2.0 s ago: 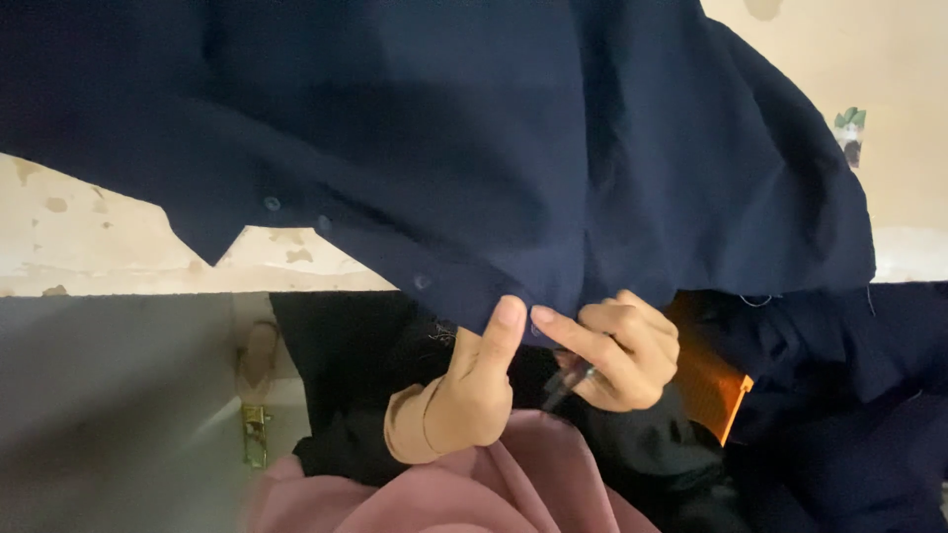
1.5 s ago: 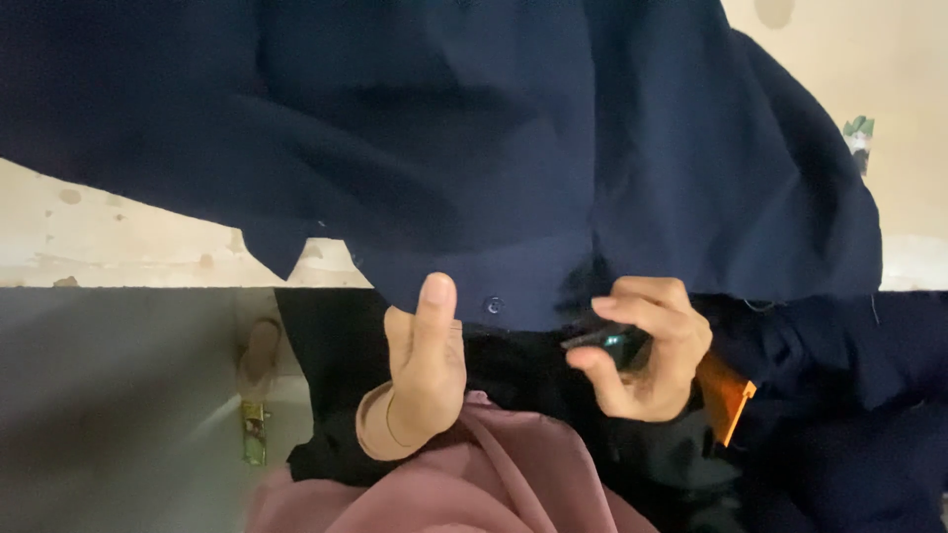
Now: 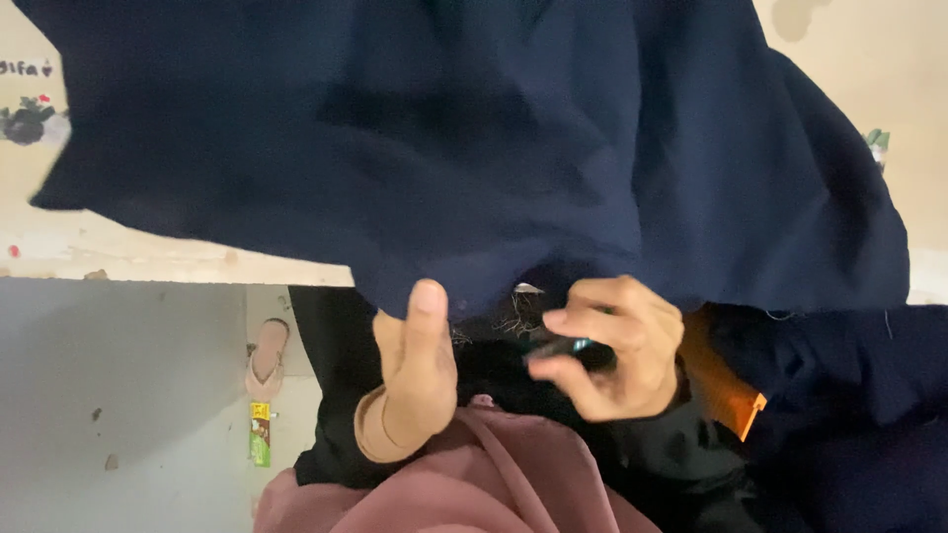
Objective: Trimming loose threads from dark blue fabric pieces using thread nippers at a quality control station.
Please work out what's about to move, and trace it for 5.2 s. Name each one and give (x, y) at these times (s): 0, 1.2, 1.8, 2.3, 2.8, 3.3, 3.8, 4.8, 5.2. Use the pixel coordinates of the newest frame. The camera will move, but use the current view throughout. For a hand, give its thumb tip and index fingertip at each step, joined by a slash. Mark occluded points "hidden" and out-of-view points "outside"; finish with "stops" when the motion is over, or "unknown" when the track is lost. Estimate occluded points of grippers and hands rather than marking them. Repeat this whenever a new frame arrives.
dark blue button-up shirt: (489, 141) (484, 144) (494, 150) (492, 146) (489, 139) (485, 119) (531, 32) (548, 9) (546, 7)
black thread nippers: (569, 348) (597, 343) (570, 334) (553, 343) (680, 323) (741, 167) (749, 0) outside (604, 288)
left hand: (426, 290)/(417, 310) (378, 281)/(396, 253) (430, 295)/(380, 247) (440, 294)/(422, 242) (123, 111)/(71, 90) (379, 63)/outside outside outside (509, 66)/outside
right hand: (528, 373)/(548, 320) (593, 280)/(551, 276) (511, 357)/(565, 286) (527, 319)/(506, 331) (662, 270)/(656, 254) (721, 153)/(712, 98) outside outside/(862, 52) (599, 283)/(572, 226)

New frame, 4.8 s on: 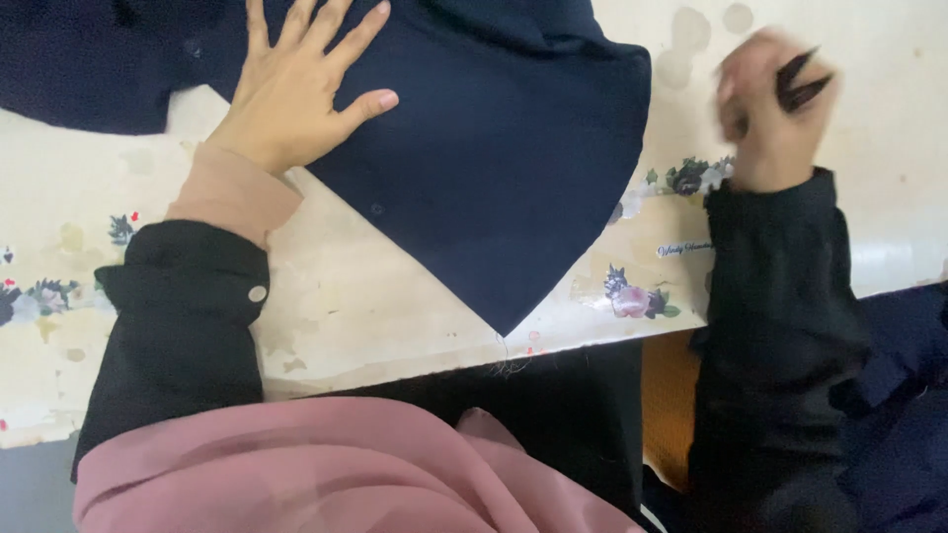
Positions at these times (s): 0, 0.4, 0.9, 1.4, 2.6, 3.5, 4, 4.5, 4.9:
dark blue button-up shirt: (444, 104) (431, 117) (448, 168) (429, 188) (442, 181) (434, 193) stops
black thread nippers: (797, 83) (547, 348) (623, 383) (662, 423) (601, 421) (672, 463) (617, 431) (626, 442) (603, 423)
left hand: (394, 93)/(385, 6) (416, 165)/(438, 108) (566, 400)/(585, 355) (563, 404)/(547, 406) (562, 424)/(556, 415) (523, 434)/(534, 442) (514, 440)/(535, 451) (534, 450)/(533, 455) (540, 441)/(537, 452)
right hand: (747, 51)/(727, 95) (543, 342)/(504, 296) (568, 379)/(574, 369) (662, 397)/(645, 399) (581, 422)/(590, 401) (655, 505)/(625, 450) (577, 443)/(602, 432) (589, 451)/(606, 432) (568, 427)/(579, 416)

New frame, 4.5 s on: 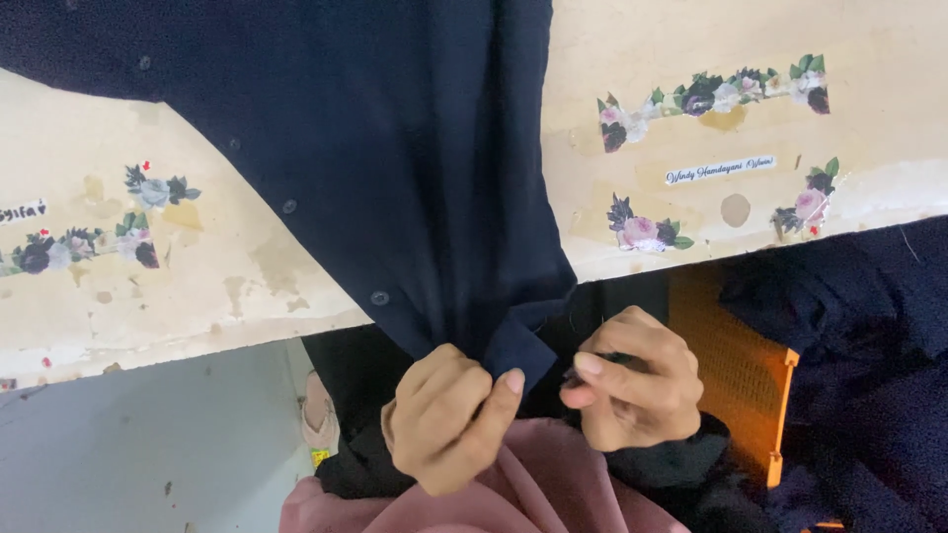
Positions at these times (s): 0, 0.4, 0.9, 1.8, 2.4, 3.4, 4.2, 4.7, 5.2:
dark blue button-up shirt: (393, 118) (394, 119) (372, 105) (283, 106) (275, 108) (239, 145) (316, 95) (385, 154) (394, 157)
black thread nippers: (604, 367) (582, 350) (699, 330) (556, 224) (477, 348) (490, 237) (840, 63) (758, 223) (577, 231)
left hand: (509, 377)/(507, 382) (517, 370)/(513, 380) (491, 339)/(499, 329) (260, 327)/(240, 326) (426, 331)/(423, 335) (99, 476)/(56, 509) (78, 376)/(125, 370) (337, 286)/(285, 264) (415, 247)/(394, 234)
right hand: (568, 379)/(582, 357) (546, 356)/(557, 344) (626, 277)/(639, 277) (529, 219)/(487, 204) (448, 320)/(418, 306) (434, 274)/(400, 219) (764, 56)/(781, 70) (689, 192)/(707, 178) (551, 196)/(532, 183)

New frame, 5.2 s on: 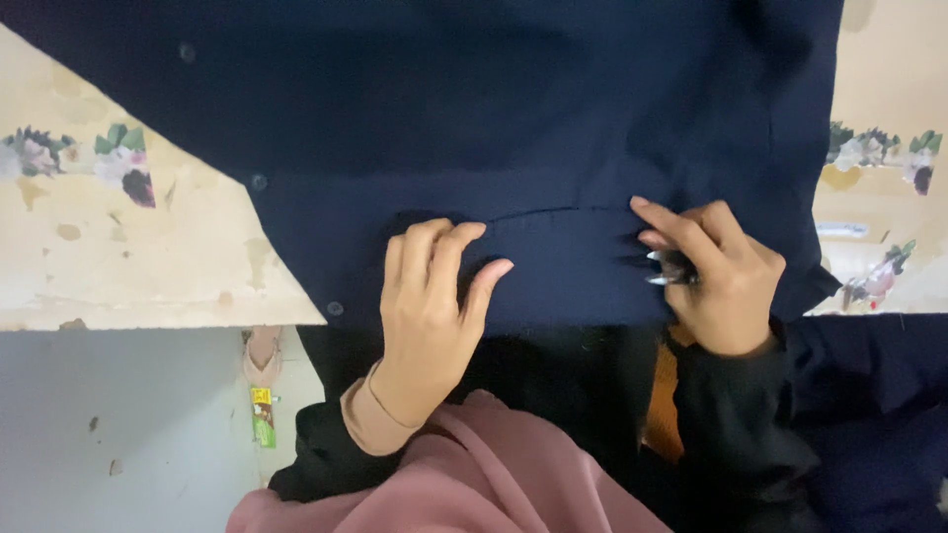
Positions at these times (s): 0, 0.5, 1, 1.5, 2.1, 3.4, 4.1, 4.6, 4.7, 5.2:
dark blue button-up shirt: (489, 133) (500, 122) (511, 119) (497, 120) (464, 130) (477, 151) (494, 169) (589, 214) (557, 210) (728, 239)
black thread nippers: (673, 268) (675, 266) (676, 267) (677, 267) (719, 318) (783, 346) (728, 471) outside outside outside
left hand: (505, 256)/(480, 234) (483, 225)/(470, 235) (443, 234)/(456, 255) (257, 225)/(240, 199) (341, 223)/(316, 134) (240, 358)/(214, 337) (631, 470)/(640, 463) outside unknown
right hand: (647, 219)/(637, 203) (651, 220)/(639, 202) (658, 224)/(642, 201) (663, 222)/(644, 204) (674, 304)/(689, 253) (754, 297)/(761, 303) (724, 469)/(682, 381) outside outside outside

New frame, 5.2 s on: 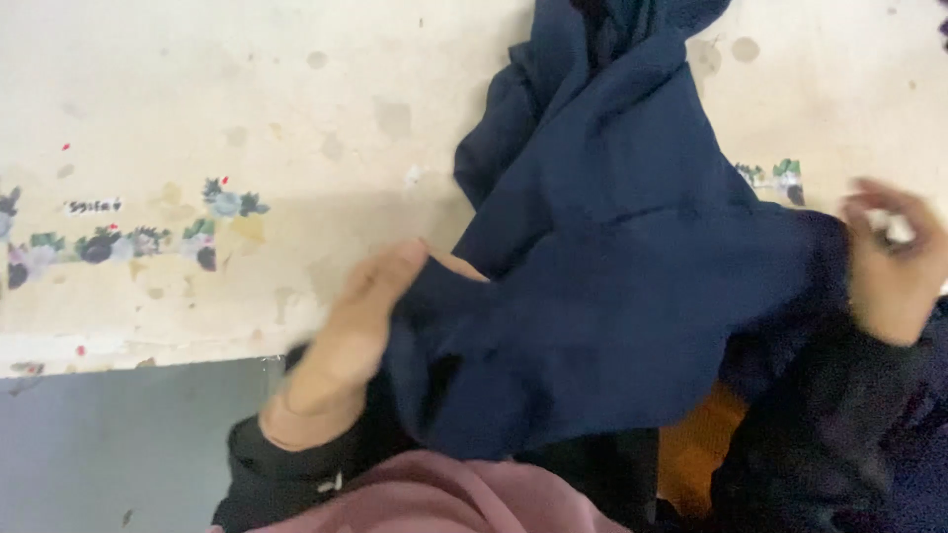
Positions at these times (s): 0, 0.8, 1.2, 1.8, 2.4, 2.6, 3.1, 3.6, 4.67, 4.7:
dark blue button-up shirt: (607, 237) (619, 215) (613, 219) (607, 223) (588, 237) (584, 242) (580, 247) (586, 227) (525, 248) (516, 248)
black thread nippers: (890, 230) (619, 281) (629, 283) (633, 334) (809, 298) (760, 304) (715, 288) (706, 284) (802, 329) (793, 328)
left hand: (424, 243)/(473, 276) (483, 274)/(474, 308) (451, 269)/(459, 327) (494, 346)/(488, 377) (345, 339)/(365, 304) (339, 265)/(288, 299) (509, 234)/(488, 217) (512, 217)/(504, 177) (169, 257)/(135, 241) (155, 227)/(132, 203)
right hand: (847, 203)/(856, 184) (578, 289)/(579, 296) (582, 286)/(580, 300) (634, 291)/(611, 290) (783, 274)/(766, 258) (716, 279)/(712, 291) (686, 270)/(678, 274) (688, 272)/(678, 272) (755, 302)/(735, 302) (743, 307)/(723, 305)

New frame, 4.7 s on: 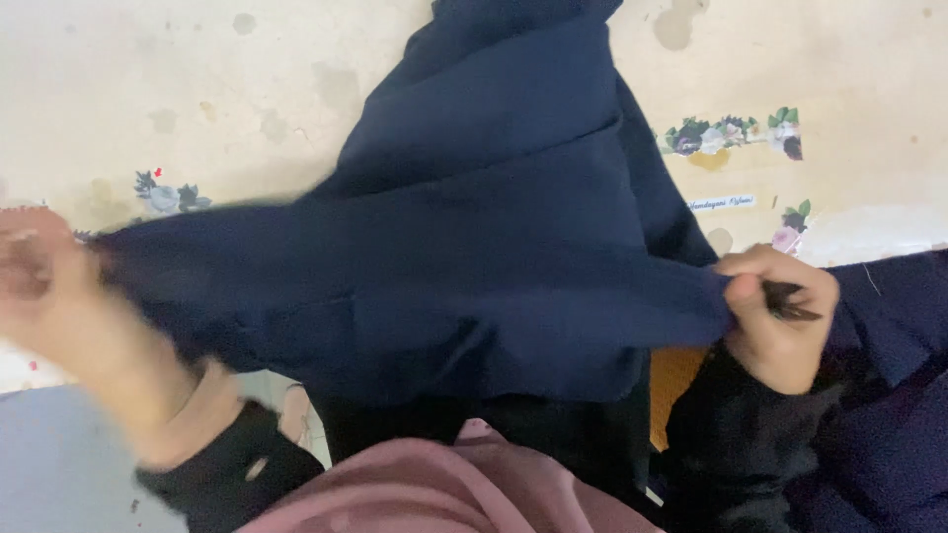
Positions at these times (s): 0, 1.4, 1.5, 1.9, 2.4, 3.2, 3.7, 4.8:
dark blue button-up shirt: (481, 230) (476, 220) (481, 220) (478, 222) (480, 217) (492, 224) (496, 205) (450, 198)
black thread nippers: (788, 301) (728, 198) (726, 200) (732, 204) (769, 228) (804, 362) (937, 289) (770, 236)
left hand: (73, 230)/(37, 207) (289, 258)/(279, 279) (300, 264)/(292, 276) (281, 299)/(275, 298) (249, 298)/(282, 321) (596, 361)/(596, 367) (412, 314)/(460, 296) (356, 204)/(313, 192)
right hand: (734, 280)/(714, 276) (690, 181)/(709, 185) (697, 180)/(704, 185) (723, 206)/(707, 184) (757, 215)/(742, 193) (778, 331)/(805, 336) (898, 274)/(933, 210) (716, 221)/(714, 212)

